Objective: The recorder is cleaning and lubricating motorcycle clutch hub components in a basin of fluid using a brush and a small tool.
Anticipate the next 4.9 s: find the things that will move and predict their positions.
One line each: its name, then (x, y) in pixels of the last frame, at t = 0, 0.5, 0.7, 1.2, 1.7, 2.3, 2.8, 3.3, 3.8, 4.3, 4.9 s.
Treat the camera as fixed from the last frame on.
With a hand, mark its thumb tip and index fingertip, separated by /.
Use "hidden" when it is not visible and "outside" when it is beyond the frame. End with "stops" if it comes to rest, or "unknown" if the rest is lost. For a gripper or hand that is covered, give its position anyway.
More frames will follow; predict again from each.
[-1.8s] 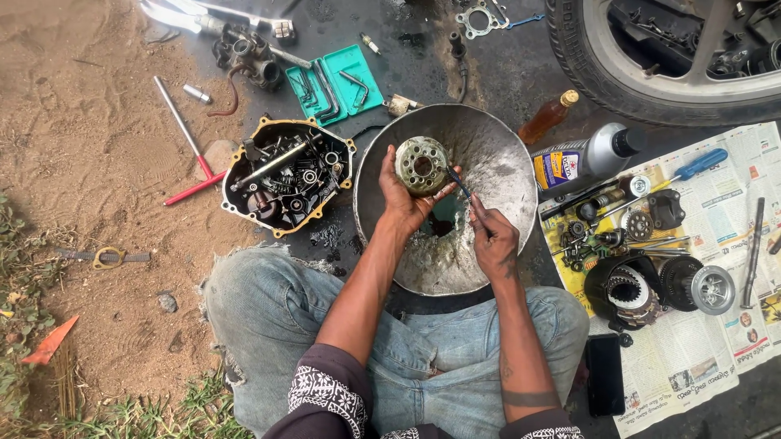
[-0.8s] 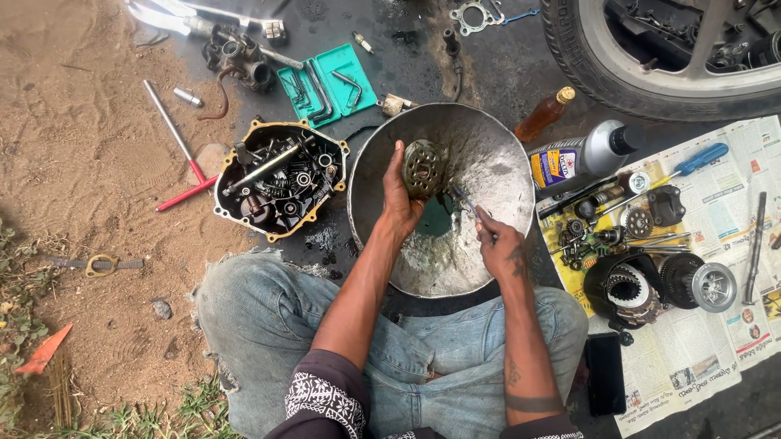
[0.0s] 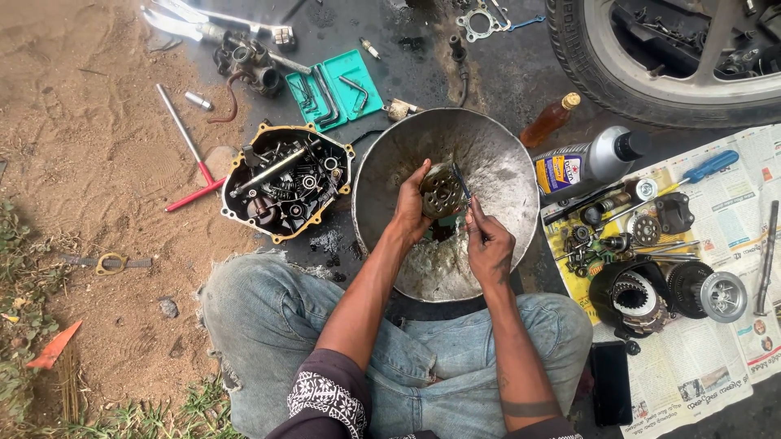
round metal clutch hub: (442, 195) (442, 197) (440, 195) (439, 194) (421, 186) (435, 191) (434, 196) (439, 193) (425, 178) (421, 176) (430, 173)
pink and blue toothbrush: (469, 199) (467, 216) (458, 214) (467, 203) (471, 229) (453, 206) (448, 207) (460, 199) (447, 219) (446, 219) (449, 257)
left hand: (423, 161)/(446, 169) (432, 167)/(449, 174) (428, 165)/(446, 175) (421, 166)/(441, 175) (404, 164)/(426, 167) (424, 161)/(439, 171) (424, 159)/(442, 175) (418, 168)/(437, 174) (399, 153)/(436, 160) (391, 152)/(432, 153) (409, 147)/(423, 149)
right hand: (465, 221)/(469, 200) (463, 224)/(464, 201) (461, 227)/(463, 204) (466, 223)/(467, 202) (472, 238)/(471, 225) (451, 227)/(457, 202) (449, 227)/(455, 203) (457, 225)/(458, 207) (450, 235)/(451, 213) (455, 232)/(457, 212) (513, 177)/(513, 157)

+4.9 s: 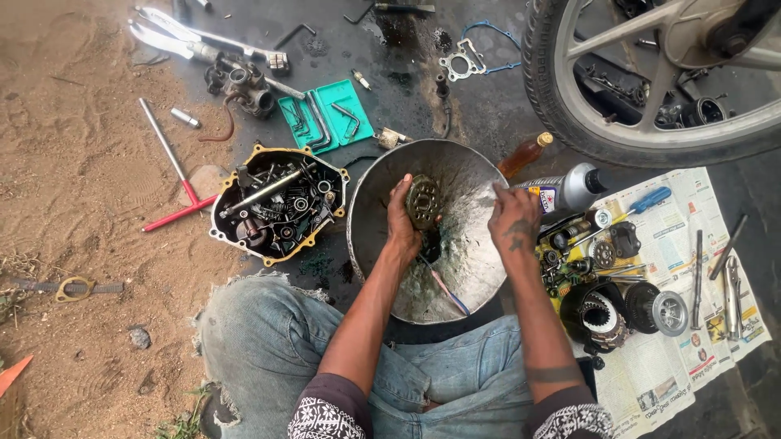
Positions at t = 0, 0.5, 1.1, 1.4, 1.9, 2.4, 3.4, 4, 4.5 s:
round metal clutch hub: (423, 201) (436, 195) (440, 197) (434, 201) (432, 214) stops
plastic bottle of amber liquid: (522, 156) (534, 158) (575, 143) (576, 240) (529, 256) (547, 261) (538, 270) (551, 276) (558, 271)
left hand: (406, 176)/(416, 178) (413, 173)/(447, 175) (419, 170)/(452, 176) (419, 178)/(443, 185) (430, 189)/(442, 201) (436, 197)/(443, 199) (436, 191)/(446, 204) (435, 191)/(442, 201) (434, 193)/(440, 201)
right hand: (497, 205)/(495, 186) (522, 155)/(522, 148) (596, 133)/(568, 127) (583, 231)/(577, 226) (519, 252)/(539, 244) (527, 256)/(541, 254) (512, 269)/(531, 268) (529, 265)/(539, 258) (545, 264)/(556, 257)

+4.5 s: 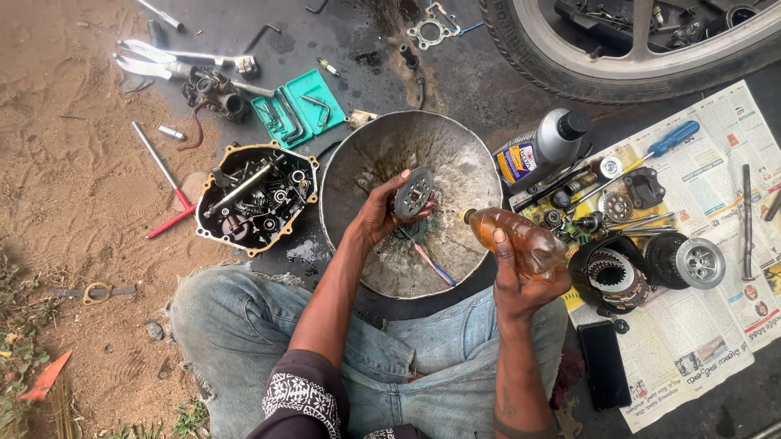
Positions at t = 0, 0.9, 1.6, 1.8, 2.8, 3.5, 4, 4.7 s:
round metal clutch hub: (414, 194) (414, 203) (436, 195) (436, 200) (437, 205) (425, 194) (419, 179) (415, 182)
plastic bottle of amber liquid: (515, 241) (519, 240) (514, 242) (510, 243) (526, 240) (522, 236) (496, 242) (493, 243)
left hand: (404, 173)/(423, 181) (409, 183)/(422, 180) (416, 182)/(428, 191) (419, 181)/(437, 191) (426, 193)/(436, 204) (418, 184)/(424, 184) (428, 190)/(408, 160) (416, 180)/(404, 163)
right hand: (504, 235)/(522, 227) (503, 232)/(523, 226) (501, 239)/(521, 233) (494, 241)/(524, 236) (504, 230)/(525, 229) (505, 232)/(525, 227) (480, 239)/(505, 234) (474, 241)/(492, 234)

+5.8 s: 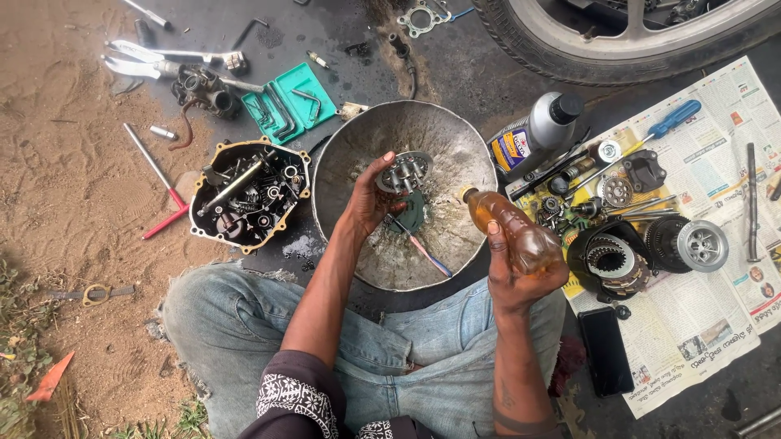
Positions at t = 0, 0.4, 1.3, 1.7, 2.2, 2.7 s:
plastic bottle of amber liquid: (512, 230) (510, 231) (501, 229) (496, 226) (492, 220) (492, 216)
right hand: (493, 228)/(515, 220) (496, 226)/(515, 220) (483, 224)/(501, 218) (484, 220)/(500, 213) (476, 216)/(489, 208) (479, 213)/(494, 204)

